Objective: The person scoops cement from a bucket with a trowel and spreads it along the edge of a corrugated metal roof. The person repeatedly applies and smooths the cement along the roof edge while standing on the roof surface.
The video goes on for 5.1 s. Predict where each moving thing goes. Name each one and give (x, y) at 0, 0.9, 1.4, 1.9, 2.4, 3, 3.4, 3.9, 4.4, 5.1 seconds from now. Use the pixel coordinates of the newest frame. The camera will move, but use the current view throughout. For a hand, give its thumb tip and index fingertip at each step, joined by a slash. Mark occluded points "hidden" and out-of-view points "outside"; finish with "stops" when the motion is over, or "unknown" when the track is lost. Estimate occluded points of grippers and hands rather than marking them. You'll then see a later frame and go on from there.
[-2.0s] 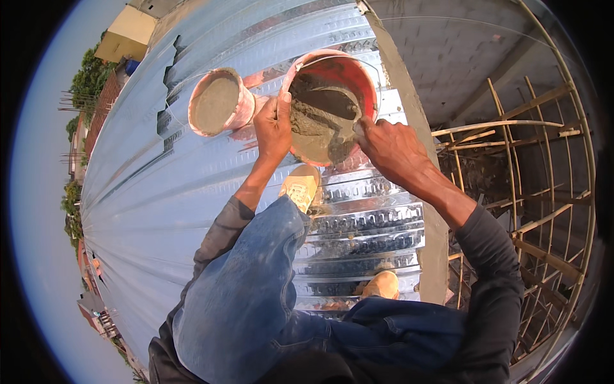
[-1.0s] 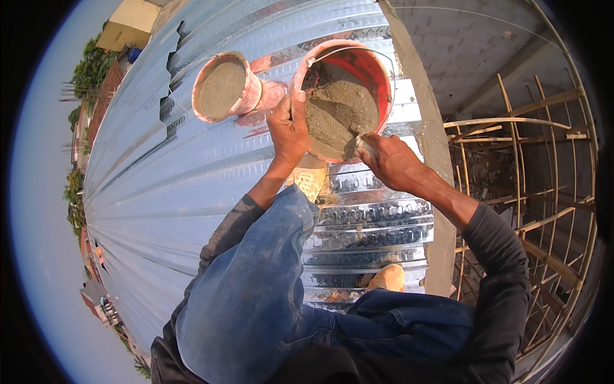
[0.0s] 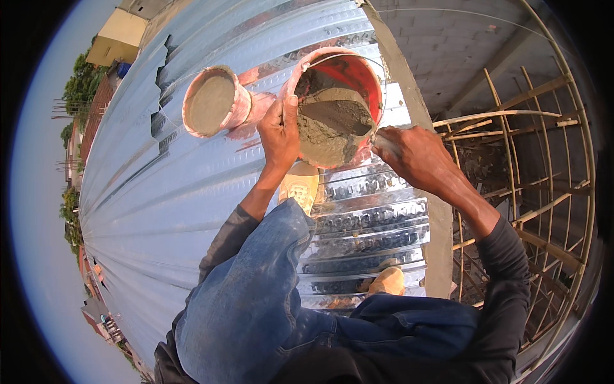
red cement bucket with wire handle: (334, 108) (288, 100) (271, 111) (260, 133) (257, 131) (261, 128) (262, 127) (261, 129) (259, 126) (256, 129)
pointed metal trowel: (353, 123) (426, 66) (421, 58) (413, 57) (407, 66) (414, 62) (399, 46) (409, 74) (425, 77) (405, 64)
left hand: (292, 98)/(293, 118) (239, 105)/(246, 102) (244, 136)/(246, 131) (250, 167)/(249, 158) (247, 165)/(246, 153) (246, 160)/(247, 148) (247, 159)/(249, 151) (247, 160)/(248, 151) (244, 158)/(242, 147) (244, 160)/(242, 149)
right hand: (379, 151)/(382, 140) (428, 98)/(427, 98) (420, 82)/(428, 73) (410, 90)/(416, 78) (409, 92)/(415, 79) (415, 86)/(419, 77) (410, 51)/(412, 63) (427, 78)/(429, 86) (441, 95)/(443, 87) (413, 83)/(418, 72)

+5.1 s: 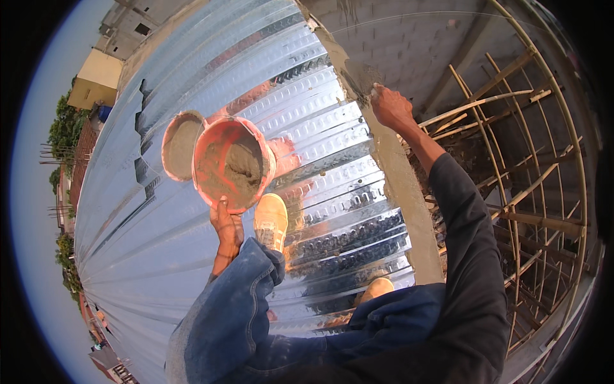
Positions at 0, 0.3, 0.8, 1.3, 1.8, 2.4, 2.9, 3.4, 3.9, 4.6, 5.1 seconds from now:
pointed metal trowel: (366, 80) (364, 69) (359, 49) (356, 49) (350, 55) (352, 65) (364, 58) (357, 68) (354, 48) (357, 69) (376, 97)
right hand: (375, 97)/(380, 85) (365, 90)/(369, 74) (351, 83)/(359, 69) (351, 81)/(358, 68) (348, 81)/(353, 71) (352, 83)/(356, 71) (365, 82)/(368, 69) (366, 99)/(367, 82) (359, 73)/(365, 69) (370, 69)/(376, 80) (394, 99)/(400, 110)

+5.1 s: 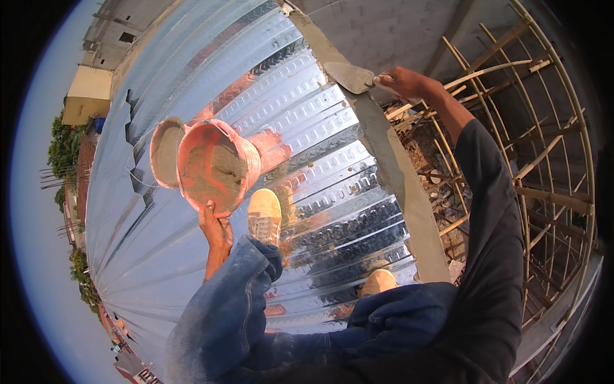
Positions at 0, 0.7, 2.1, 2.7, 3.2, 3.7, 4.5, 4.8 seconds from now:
pointed metal trowel: (356, 79) (391, 126) (377, 111) (365, 73) (360, 79) (389, 132) (377, 104) (381, 109)
right hand: (376, 78)/(384, 89) (419, 136)/(420, 135) (406, 107)/(408, 113) (382, 74)/(381, 90) (378, 82)/(383, 90) (417, 146)/(418, 139) (392, 116)/(401, 125) (396, 123)/(406, 124)

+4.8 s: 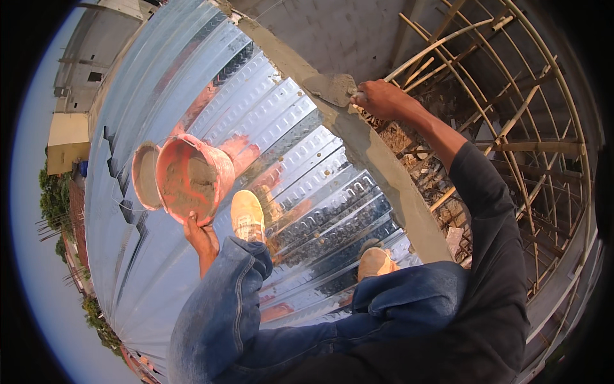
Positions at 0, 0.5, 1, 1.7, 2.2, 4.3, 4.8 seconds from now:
red cement bucket with wire handle: (193, 180) (192, 175) (229, 151) (205, 155) (196, 166) stops
pointed metal trowel: (337, 89) (325, 61) (249, 152) (266, 142) (334, 88) (321, 88) (354, 114)
left hand: (191, 213)/(191, 205) (190, 208)/(189, 202) (201, 169)/(204, 187) (176, 177)/(185, 181) (178, 195)/(179, 190) (179, 202)/(179, 195) (181, 199)/(182, 194)
right hand: (353, 99)/(365, 99) (356, 102)/(357, 87) (288, 155)/(291, 151) (297, 150)/(309, 167) (337, 117)/(348, 113) (338, 89)/(350, 102) (377, 116)/(386, 117)

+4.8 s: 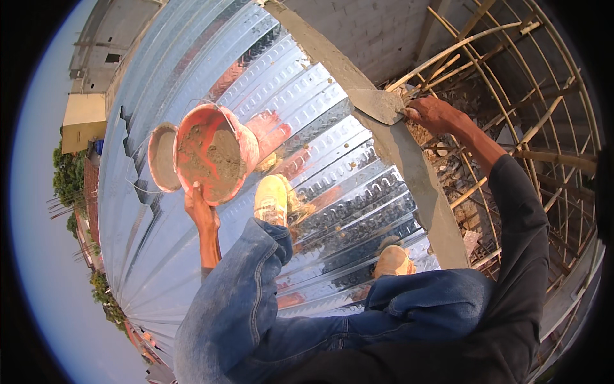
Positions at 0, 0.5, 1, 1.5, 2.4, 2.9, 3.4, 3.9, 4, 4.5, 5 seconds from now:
pointed metal trowel: (383, 107) (364, 76) (347, 70) (398, 131) (426, 157) (398, 93) (391, 139) (388, 108) (388, 113) (401, 106) (416, 96)
right hand: (406, 111)/(415, 113) (379, 85)/(393, 86) (361, 75)/(375, 80) (421, 143)/(432, 143) (453, 164)/(461, 157) (424, 104)/(436, 98) (422, 146)/(429, 134) (414, 115)/(426, 111) (411, 122)/(425, 118) (422, 118)/(435, 118) (433, 112)/(445, 120)

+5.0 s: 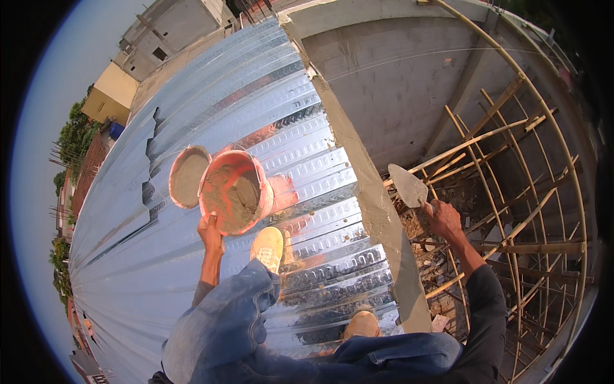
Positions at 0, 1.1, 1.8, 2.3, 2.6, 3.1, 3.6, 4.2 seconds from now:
red cement bucket with wire handle: (235, 192) (257, 183) (211, 176) (229, 179) (230, 177) (227, 177) (226, 180) (234, 179)
pointed metal trowel: (412, 190) (266, 197) (404, 280) (426, 349) (425, 382) (430, 359) outside outside
left hand: (213, 213)/(215, 208) (230, 190)/(229, 203) (220, 211)/(218, 210) (267, 236)/(264, 234) (270, 239)/(268, 236) (273, 245)/(271, 243) (273, 250)/(271, 248) (283, 254)/(282, 252)
right hand: (422, 205)/(432, 212) (290, 218)/(290, 211) (389, 303)/(393, 302) (409, 366)/(405, 368) outside/(403, 383) (411, 370)/(398, 371) outside outside

